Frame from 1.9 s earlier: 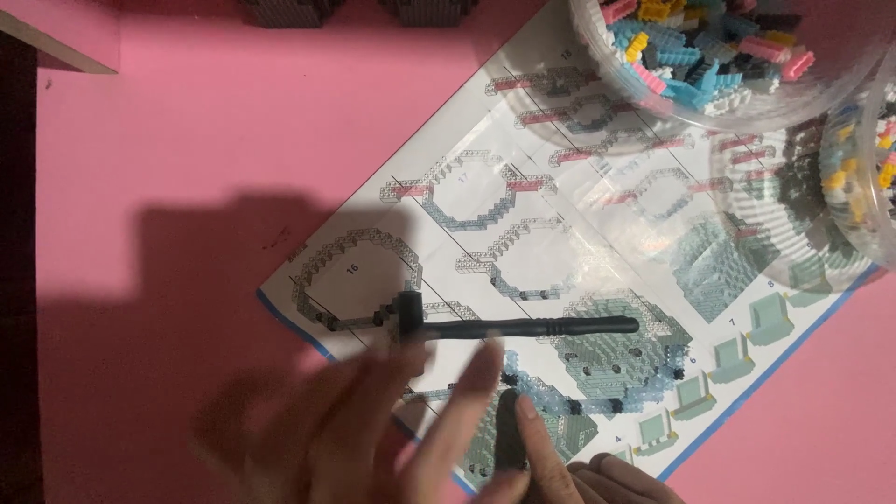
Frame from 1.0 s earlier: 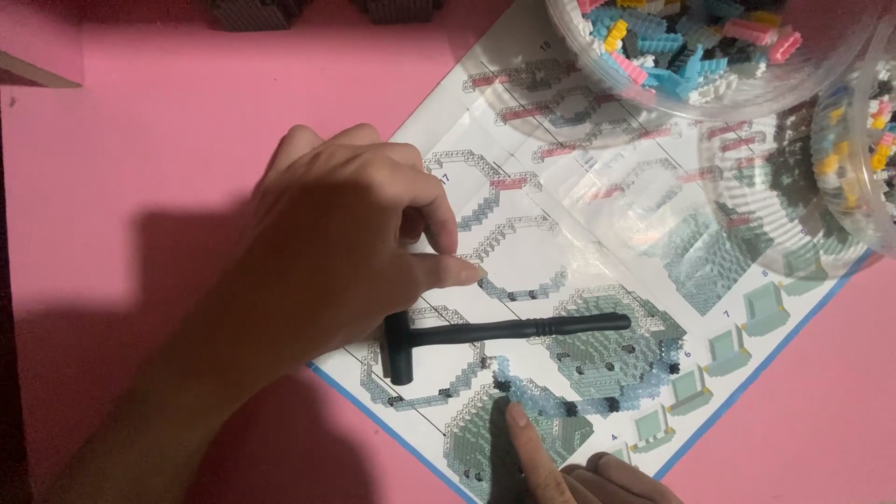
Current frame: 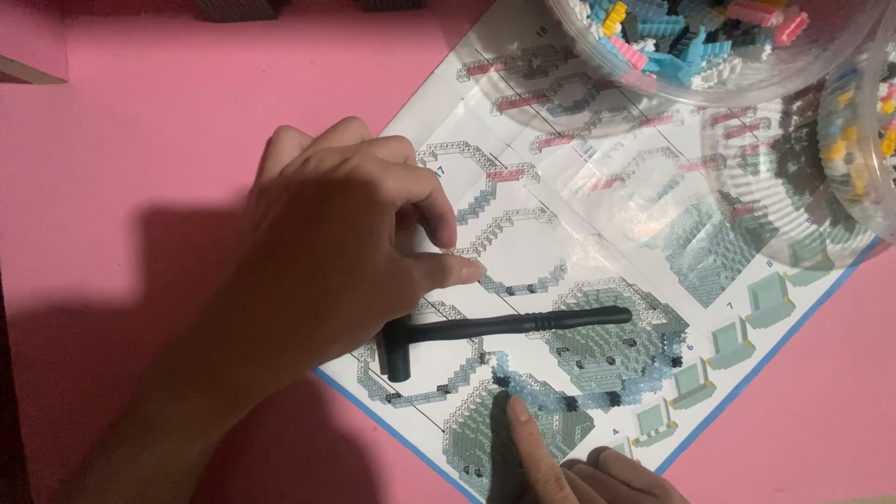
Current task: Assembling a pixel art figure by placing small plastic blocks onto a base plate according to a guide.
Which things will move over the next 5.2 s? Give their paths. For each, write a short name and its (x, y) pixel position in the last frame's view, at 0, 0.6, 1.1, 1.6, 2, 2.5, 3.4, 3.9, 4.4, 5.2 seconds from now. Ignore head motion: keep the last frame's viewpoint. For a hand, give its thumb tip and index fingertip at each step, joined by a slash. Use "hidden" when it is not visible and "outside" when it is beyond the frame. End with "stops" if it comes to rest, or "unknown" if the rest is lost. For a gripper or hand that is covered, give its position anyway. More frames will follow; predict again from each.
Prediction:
left hand: (481, 286)/(436, 268) (481, 289)/(437, 266) (486, 293)/(436, 267) (491, 289)/(429, 264) (492, 289)/(428, 255) (493, 287)/(433, 259) (494, 294)/(423, 255) (495, 297)/(425, 261) (500, 241)/(427, 257) (527, 296)/(421, 264)
right hand: (559, 452)/(520, 397) (546, 445)/(517, 404) (591, 459)/(538, 394) (594, 461)/(530, 391) (567, 456)/(552, 416) (600, 456)/(562, 397) (587, 434)/(576, 424) (618, 474)/(575, 418) (663, 411)/(680, 437) (709, 438)/(659, 395)

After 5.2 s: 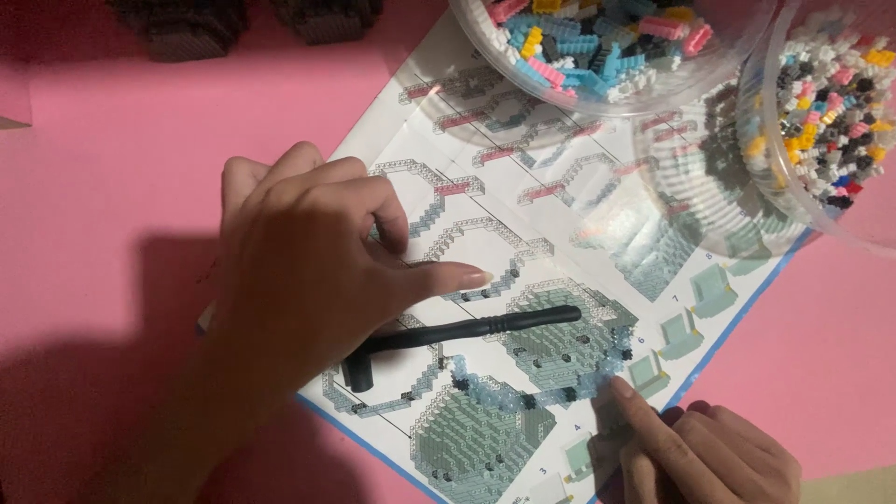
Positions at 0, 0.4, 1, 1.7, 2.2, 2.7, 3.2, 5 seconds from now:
left hand: (483, 294)/(379, 270) (497, 287)/(380, 267) (493, 283)/(385, 271) (501, 280)/(384, 268) (500, 276)/(379, 270) (500, 275)/(382, 269) (505, 274)/(376, 266) (589, 437)/(605, 404)
right hand: (666, 420)/(618, 381) (666, 425)/(617, 385) (666, 416)/(615, 379) (668, 413)/(614, 370) (646, 383)/(615, 363) (672, 422)/(631, 359) (667, 403)/(632, 351) outside/(857, 280)

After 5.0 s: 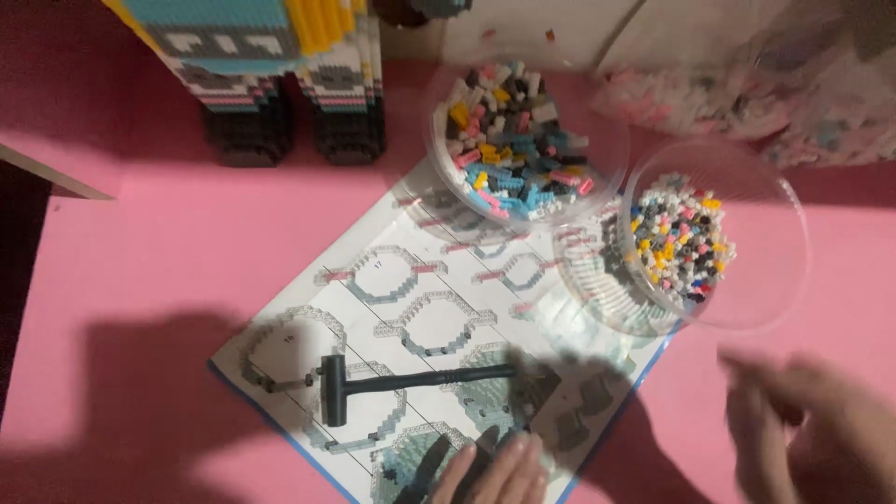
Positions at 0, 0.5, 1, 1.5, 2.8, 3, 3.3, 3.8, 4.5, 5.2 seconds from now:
small white block: hidden hidden hidden hidden (550, 398) (548, 397) (544, 405) (534, 405) stops
left hand: (528, 497)/(538, 461) (529, 488)/(538, 448) (539, 491)/(543, 443) (537, 475)/(533, 443) (523, 482)/(517, 446) (527, 502)/(518, 457) (528, 494)/(521, 442) (528, 494)/(521, 438) (526, 484)/(522, 436) (524, 478)/(522, 437)
right hand: (743, 373)/(715, 361) (577, 115)/(556, 97) (608, 139)/(621, 135) (655, 334)/(665, 324) (559, 416)/(568, 392) (559, 418)/(557, 393) (557, 429)/(555, 394) (557, 418)/(538, 397) stops

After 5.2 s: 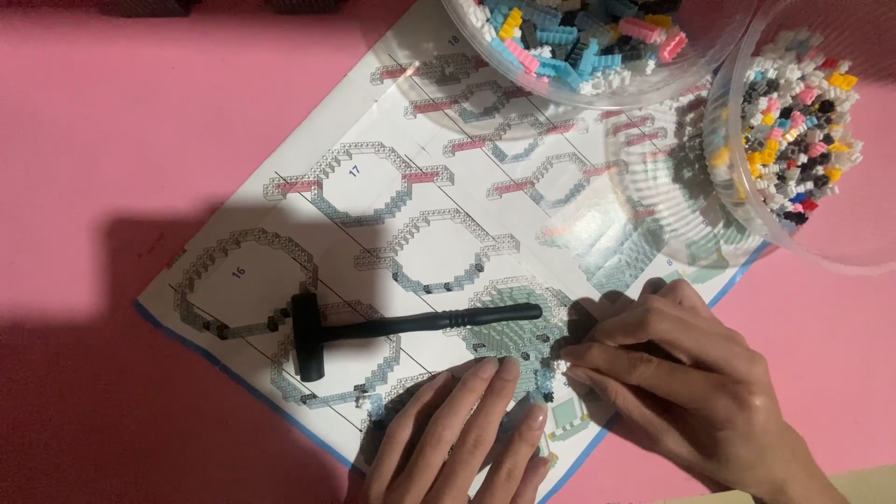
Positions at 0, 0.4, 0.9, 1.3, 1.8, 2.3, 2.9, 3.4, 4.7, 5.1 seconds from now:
left hand: (542, 452)/(542, 402) (544, 462)/(542, 401) (552, 411)/(562, 370) (564, 401)/(557, 370) (548, 402)/(537, 379) (541, 413)/(555, 372) (549, 403)/(556, 376) (545, 410)/(533, 382) (520, 412)/(527, 385) (520, 415)/(528, 392)
right hand: (583, 382)/(565, 353) (579, 382)/(567, 353) (578, 386)/(572, 353) (579, 384)/(578, 353) (578, 390)/(573, 355) (580, 386)/(580, 356) (585, 397)/(576, 354) (589, 384)/(564, 365) (573, 395)/(570, 378) (559, 394)/(577, 386)

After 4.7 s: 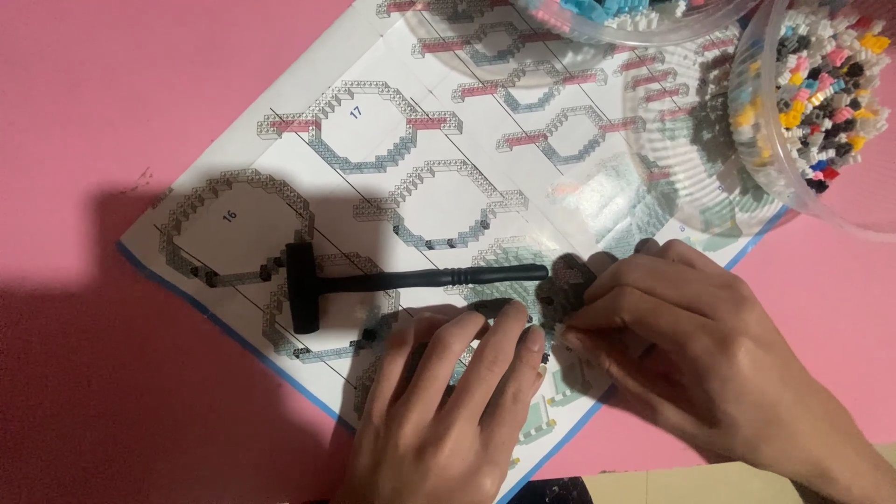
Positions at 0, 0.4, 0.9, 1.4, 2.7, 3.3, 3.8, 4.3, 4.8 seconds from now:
small black mallet: (400, 280) (400, 280) (400, 280) (400, 280) (616, 354) (444, 282) (412, 286) stops
curved blue and black block assembly: hidden hidden hidden hidden hidden hidden (428, 385) (442, 396) (446, 403)
small white block: (554, 330) hidden hidden hidden hidden hidden hidden (522, 323) (522, 323)
left hand: (522, 364)/(530, 339) (522, 368)/(531, 347) (538, 358)/(530, 349) (533, 362)/(527, 351) (534, 388)/(522, 362) (542, 402)/(508, 389) (531, 408)/(497, 361) (470, 380)/(469, 387) (474, 393)/(476, 396)
right hand: (577, 352)/(574, 336) (561, 352)/(581, 344) (605, 391)/(580, 330) (633, 372)/(579, 321) (768, 395)/(733, 392) (570, 313)/(541, 285) (541, 318)/(544, 276) (597, 356)/(606, 346) (558, 330)/(546, 331)

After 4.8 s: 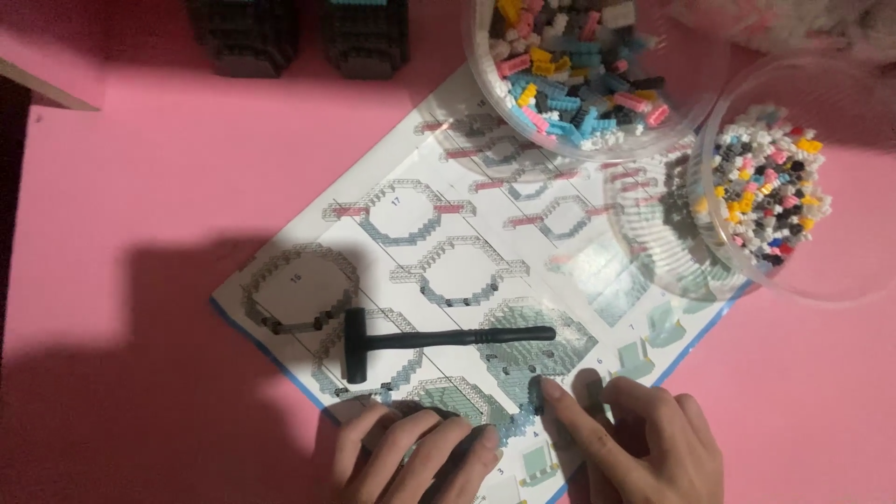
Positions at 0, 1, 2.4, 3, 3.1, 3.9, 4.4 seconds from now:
curved blue and black block assembly: (465, 440) (452, 432) hidden hidden hidden (442, 433) (438, 437)
long white block: hidden hidden hidden (732, 186) (715, 221) (561, 405) (550, 392)
left hand: (489, 432)/(490, 434) (494, 447)/(493, 428) (492, 461)/(494, 423) (505, 451)/(511, 410) (502, 445)/(512, 407) (486, 430)/(500, 395) (482, 439)/(492, 406)
right hand: (561, 380)/(548, 379) (546, 384)/(538, 380) (643, 4)/outside (718, 209)/(745, 168) (703, 266)/(727, 191) (560, 426)/(565, 391) (542, 418)/(552, 373)

